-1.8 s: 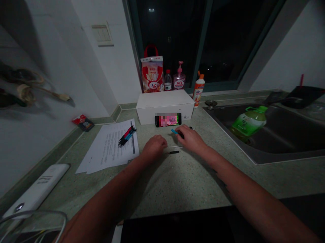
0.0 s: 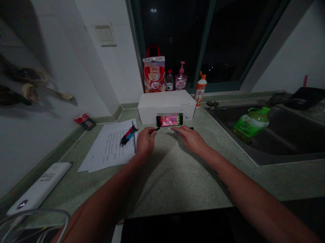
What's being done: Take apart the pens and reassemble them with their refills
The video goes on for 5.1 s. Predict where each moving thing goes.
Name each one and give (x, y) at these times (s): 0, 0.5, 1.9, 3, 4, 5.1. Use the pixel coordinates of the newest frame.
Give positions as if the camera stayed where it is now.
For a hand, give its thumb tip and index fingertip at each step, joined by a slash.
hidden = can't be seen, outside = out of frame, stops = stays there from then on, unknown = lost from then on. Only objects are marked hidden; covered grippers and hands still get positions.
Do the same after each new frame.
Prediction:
blue pen barrel: (176, 130) hidden (172, 142) (172, 135) stops
black pen grip and tip: (154, 130) (156, 132) (162, 141) (159, 138) (156, 136) (155, 133)
left hand: (155, 131)/(155, 130) (156, 133)/(157, 131) (166, 143)/(167, 142) (164, 138)/(164, 137) (163, 139)/(162, 136) (160, 131)/(160, 131)
right hand: (182, 135)/(170, 128) (183, 136)/(171, 131) (175, 142)/(169, 142) (177, 133)/(174, 131) (175, 137)/(174, 137) (175, 137)/(174, 137)

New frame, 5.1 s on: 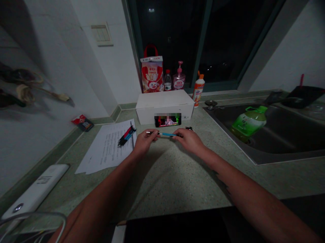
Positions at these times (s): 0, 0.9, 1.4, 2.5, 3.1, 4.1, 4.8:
blue pen barrel: (169, 135) (169, 136) (168, 136) (168, 135) (169, 135) (175, 136) (176, 132)
black pen grip and tip: (153, 133) (155, 136) (156, 137) (157, 136) (157, 136) (169, 143) (169, 142)
left hand: (158, 131)/(158, 132) (161, 137)/(159, 136) (162, 139)/(162, 137) (161, 134)/(159, 134) (162, 136)/(159, 134) (170, 147)/(168, 144) (169, 146)/(167, 143)
right hand: (174, 137)/(173, 137) (173, 137)/(172, 136) (172, 136)/(171, 138) (173, 135)/(172, 137) (173, 135)/(172, 137) (175, 128)/(175, 121) (170, 132)/(170, 122)

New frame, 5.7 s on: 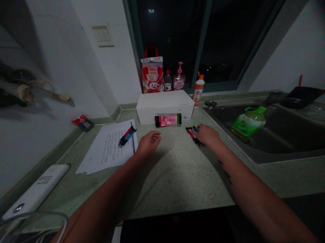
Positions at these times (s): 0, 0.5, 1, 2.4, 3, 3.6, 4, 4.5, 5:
blue pen barrel: hidden (134, 130) (147, 128) (170, 140) (171, 141) (172, 138) (170, 139) (173, 138) (179, 138)
black pen grip and tip: hidden hidden hidden (161, 141) (161, 140) (160, 140) (159, 140) (153, 140) (153, 140)
left hand: (160, 138)/(160, 134) (129, 135)/(129, 134) (145, 132)/(146, 129) (164, 142)/(165, 140) (164, 142)/(166, 141) (163, 141)/(165, 141) (163, 142)/(165, 141) (155, 141)/(156, 139) (155, 140)/(156, 139)
right hand: (191, 131)/(198, 131) (190, 132)/(197, 132) (178, 131)/(178, 127) (172, 138)/(171, 143) (170, 142)/(169, 142) (172, 140)/(171, 139) (172, 139)/(169, 139) (177, 138)/(173, 137) (182, 138)/(178, 138)

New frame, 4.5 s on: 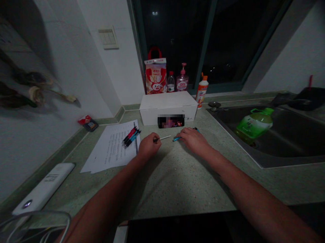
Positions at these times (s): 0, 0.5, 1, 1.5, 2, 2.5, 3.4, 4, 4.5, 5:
black pen grip and tip: (156, 140) (156, 140) (157, 140) (162, 143) (160, 142) (163, 143) (163, 141) (171, 141) (171, 139) (172, 138)
white pen refill: (165, 137) (166, 137) (166, 137) (172, 141) (174, 140) (173, 142) (174, 146) stops
left hand: (158, 141)/(159, 139) (158, 141)/(159, 139) (159, 141)/(161, 140) (166, 144)/(167, 142) (164, 142)/(165, 141) (168, 144)/(169, 143) (166, 142)/(167, 141) (169, 142)/(168, 142) (166, 140)/(166, 139) (166, 139)/(166, 139)
right hand: (180, 139)/(177, 138) (186, 139)/(181, 139) (180, 141)/(177, 139) (172, 143)/(171, 141) (182, 136)/(181, 139) (179, 141)/(178, 142) (182, 145)/(181, 147) (175, 141)/(174, 143) (175, 140)/(175, 140) (173, 140)/(174, 140)

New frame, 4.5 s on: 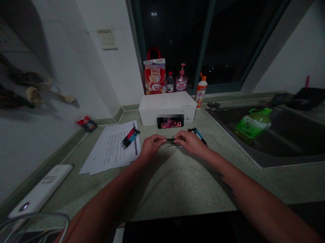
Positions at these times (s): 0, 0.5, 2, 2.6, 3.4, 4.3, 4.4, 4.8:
black pen grip and tip: (171, 140) (171, 139) (173, 143) (173, 142) (170, 141) (170, 141) (172, 142) (175, 153)
left hand: (166, 140)/(165, 140) (166, 140)/(165, 139) (166, 143)/(166, 143) (169, 144)/(167, 143) (169, 143)/(167, 141) (169, 143)/(168, 142) (169, 145)/(169, 144) (170, 151)/(170, 150)
right hand: (175, 140)/(175, 141) (172, 140)/(173, 141) (173, 146)/(174, 144) (172, 144)/(173, 142) (172, 141)/(173, 144) (173, 142)/(173, 143) (173, 141)/(174, 144) (178, 147)/(178, 148)

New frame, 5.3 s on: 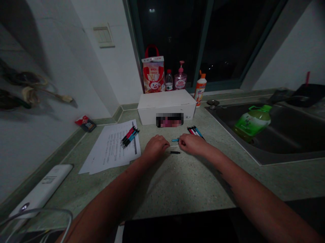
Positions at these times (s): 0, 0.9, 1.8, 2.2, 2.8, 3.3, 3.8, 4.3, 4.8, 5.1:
blue pen barrel: (175, 140) (175, 140) (175, 140) (175, 141) (174, 142) (173, 140) (177, 131) (178, 132) (176, 133) (179, 132)
white pen refill: (174, 146) (173, 145) (174, 148) (174, 148) (174, 148) (174, 148) (175, 147) (169, 134) (169, 132) (173, 129)
left hand: (168, 146)/(169, 147) (165, 145)/(167, 147) (168, 145)/(169, 144) (169, 144)/(170, 143) (167, 142)/(168, 143) (167, 140)/(166, 137) (166, 145)/(167, 147) (160, 137)/(163, 136) (167, 139)/(166, 131) (173, 152)/(173, 151)
right hand: (181, 144)/(181, 146) (180, 144)/(180, 146) (178, 143)/(178, 142) (173, 143)/(173, 143) (177, 142)/(176, 141) (174, 142)/(172, 140) (179, 133)/(176, 132) (183, 134)/(175, 131) (181, 137)/(171, 132) (182, 134)/(174, 130)

